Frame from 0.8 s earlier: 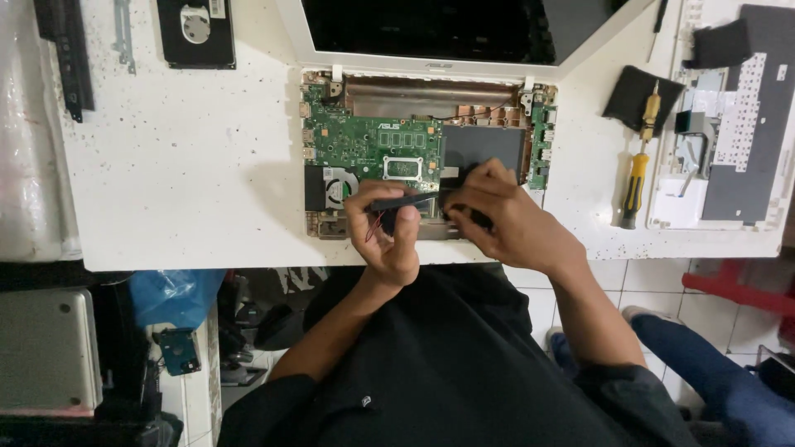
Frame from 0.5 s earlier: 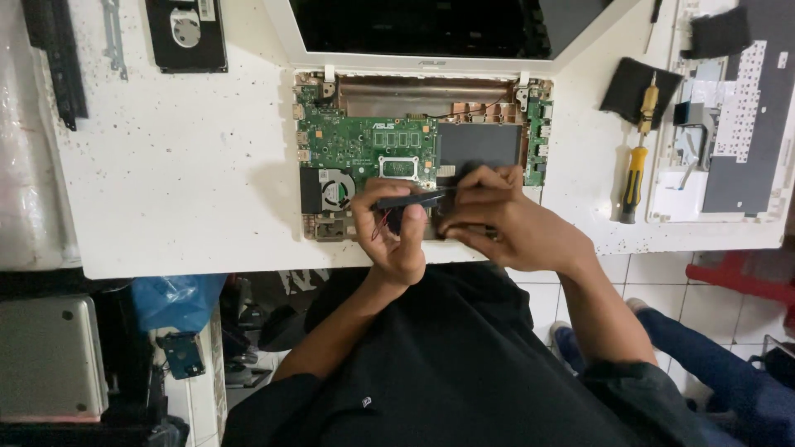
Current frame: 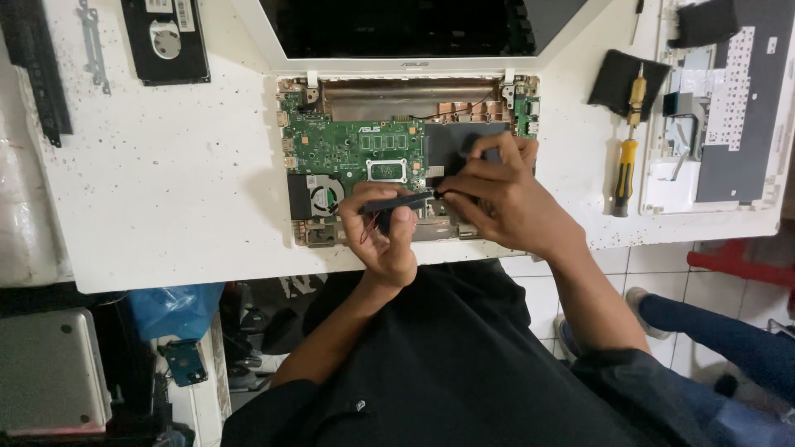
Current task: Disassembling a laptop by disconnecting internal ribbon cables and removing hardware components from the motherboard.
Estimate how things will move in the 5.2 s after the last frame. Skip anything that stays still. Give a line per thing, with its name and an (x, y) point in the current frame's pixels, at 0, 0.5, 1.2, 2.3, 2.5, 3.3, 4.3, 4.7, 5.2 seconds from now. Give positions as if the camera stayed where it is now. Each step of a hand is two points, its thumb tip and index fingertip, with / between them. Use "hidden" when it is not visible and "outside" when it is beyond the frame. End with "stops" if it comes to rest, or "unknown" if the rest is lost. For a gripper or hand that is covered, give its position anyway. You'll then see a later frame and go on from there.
black speaker module with red wires: (395, 205) (397, 207) (404, 211) (499, 159) (502, 156) (505, 166) (494, 167) (483, 144) (441, 119)
small black brush: (440, 195) (446, 194) (456, 218) (499, 244) (523, 237) (517, 232) (488, 218) (476, 213) (431, 206)
left hand: (401, 208)/(384, 197) (409, 209)/(389, 196) (413, 212)/(395, 197) (503, 162)/(503, 139) (506, 160)/(505, 140) (505, 170)/(507, 151) (493, 171)/(497, 151) (485, 149)/(490, 125) (445, 128)/(449, 94)
right hand: (447, 197)/(443, 192) (451, 202)/(456, 197) (460, 224)/(465, 218) (500, 248)/(496, 239) (524, 236)/(518, 232) (525, 236)/(527, 240) (472, 239)/(471, 234) (471, 215)/(464, 205) (440, 212)/(433, 207)

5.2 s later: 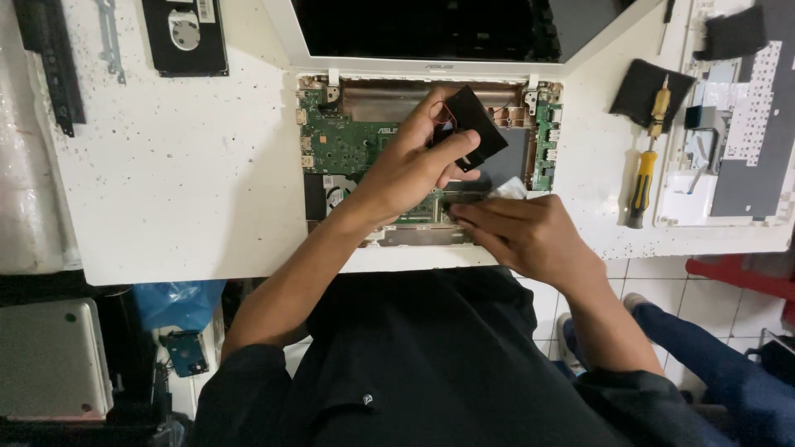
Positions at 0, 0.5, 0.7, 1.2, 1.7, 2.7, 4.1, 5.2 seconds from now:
open white ASUS laptop: (430, 128) (430, 128) (430, 128) (430, 128) (432, 120) (415, 23) outside outside
black speaker module with red wires: (471, 128) (447, 150) (449, 148) (454, 150) (398, 231) (400, 107) (382, 70) (399, 58)
small black brush: (455, 214) (480, 202) (494, 217) (518, 257) (483, 234) (527, 181) hidden outside
left hand: (475, 137)/(480, 102) (452, 156)/(445, 125) (451, 154)/(448, 127) (456, 157)/(452, 128) (405, 230)/(397, 213) (407, 114)/(408, 87) (387, 78)/(394, 54) (392, 67)/(399, 29)
right hand: (463, 221)/(456, 215) (486, 208)/(487, 207) (496, 221)/(501, 220) (516, 263)/(508, 260) (475, 254)/(484, 239) (461, 173)/(505, 193) outside outside

